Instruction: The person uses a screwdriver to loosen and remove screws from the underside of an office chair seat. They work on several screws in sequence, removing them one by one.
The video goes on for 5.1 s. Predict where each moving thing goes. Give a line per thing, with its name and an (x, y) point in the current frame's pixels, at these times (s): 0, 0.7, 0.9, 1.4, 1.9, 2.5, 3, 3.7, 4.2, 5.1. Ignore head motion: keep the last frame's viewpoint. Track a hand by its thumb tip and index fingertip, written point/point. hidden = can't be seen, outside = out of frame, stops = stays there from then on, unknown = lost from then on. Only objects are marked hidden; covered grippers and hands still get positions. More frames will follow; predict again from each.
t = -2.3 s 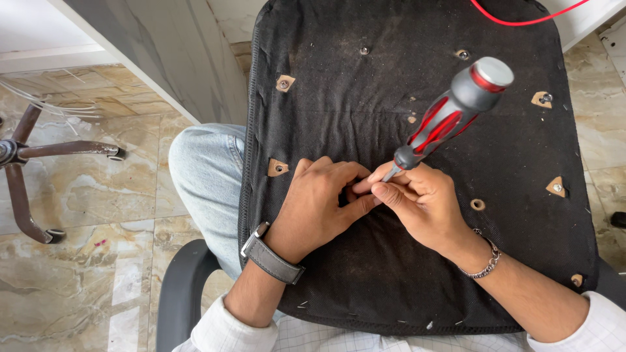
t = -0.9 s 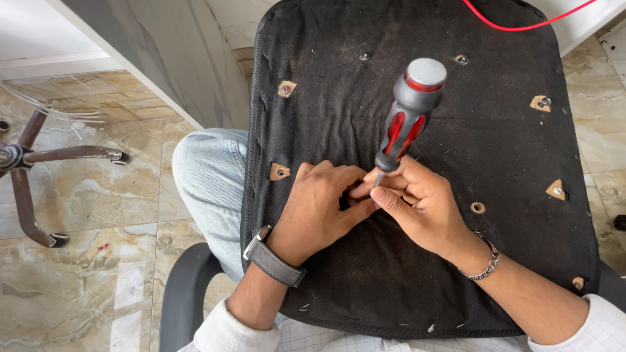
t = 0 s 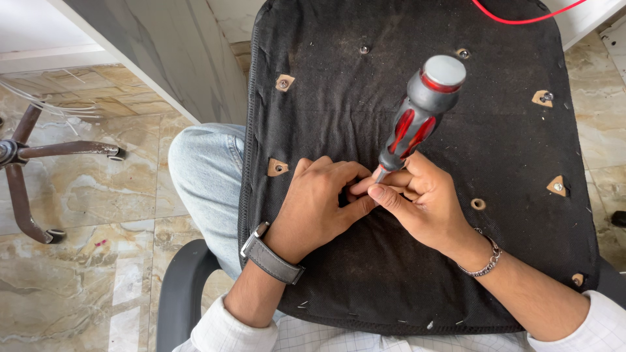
red and grey screwdriver: (409, 135) (420, 135) (415, 146) (397, 149) (425, 127) (431, 125) (431, 125) (439, 146) (406, 136) (404, 139)
right hand: (375, 190)/(378, 178) (380, 188)/(381, 179) (376, 192)/(377, 185) (374, 194)/(373, 183) (382, 184)/(372, 184) (383, 182)/(381, 178) (381, 183)/(376, 179) (376, 191)/(366, 186) (375, 192)/(375, 184) (378, 191)/(370, 188)

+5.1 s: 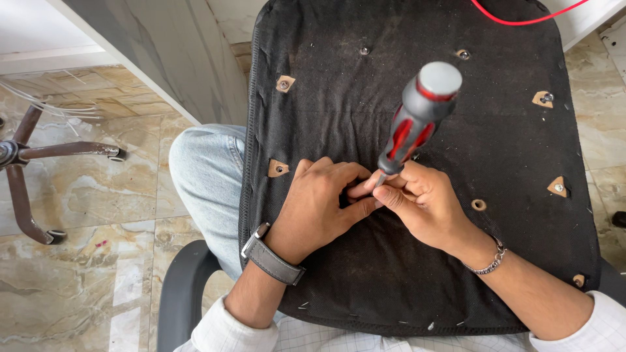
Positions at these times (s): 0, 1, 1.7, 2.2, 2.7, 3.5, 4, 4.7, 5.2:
red and grey screwdriver: (404, 140) (407, 144) (413, 132) (426, 126) (428, 158) (430, 138) (419, 146) (420, 177) (412, 146)
right hand: (378, 192)/(370, 188) (374, 197)/(364, 194) (377, 189)/(366, 189) (380, 184)/(374, 185) (374, 196)/(365, 193) (376, 189)/(374, 189) (373, 194)/(374, 188) (372, 199)/(359, 180) (376, 193)/(382, 185)

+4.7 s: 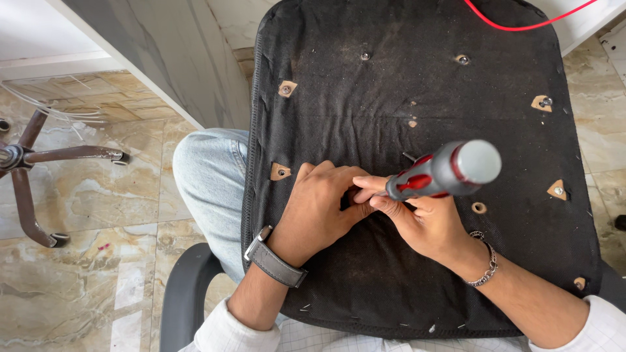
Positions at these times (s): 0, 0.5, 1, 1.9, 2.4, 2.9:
red and grey screwdriver: (420, 180) (411, 150) (411, 159) (411, 144) (496, 126) (547, 147)
left hand: (379, 206)/(367, 192) (381, 209)/(369, 191) (378, 209)/(368, 193) (381, 206)/(368, 190) (354, 176)/(350, 166) (323, 155)/(321, 140)
right hand: (372, 202)/(359, 183) (376, 196)/(382, 188) (372, 199)/(365, 197) (377, 193)/(381, 185) (413, 167)/(419, 163) (447, 164)/(451, 157)

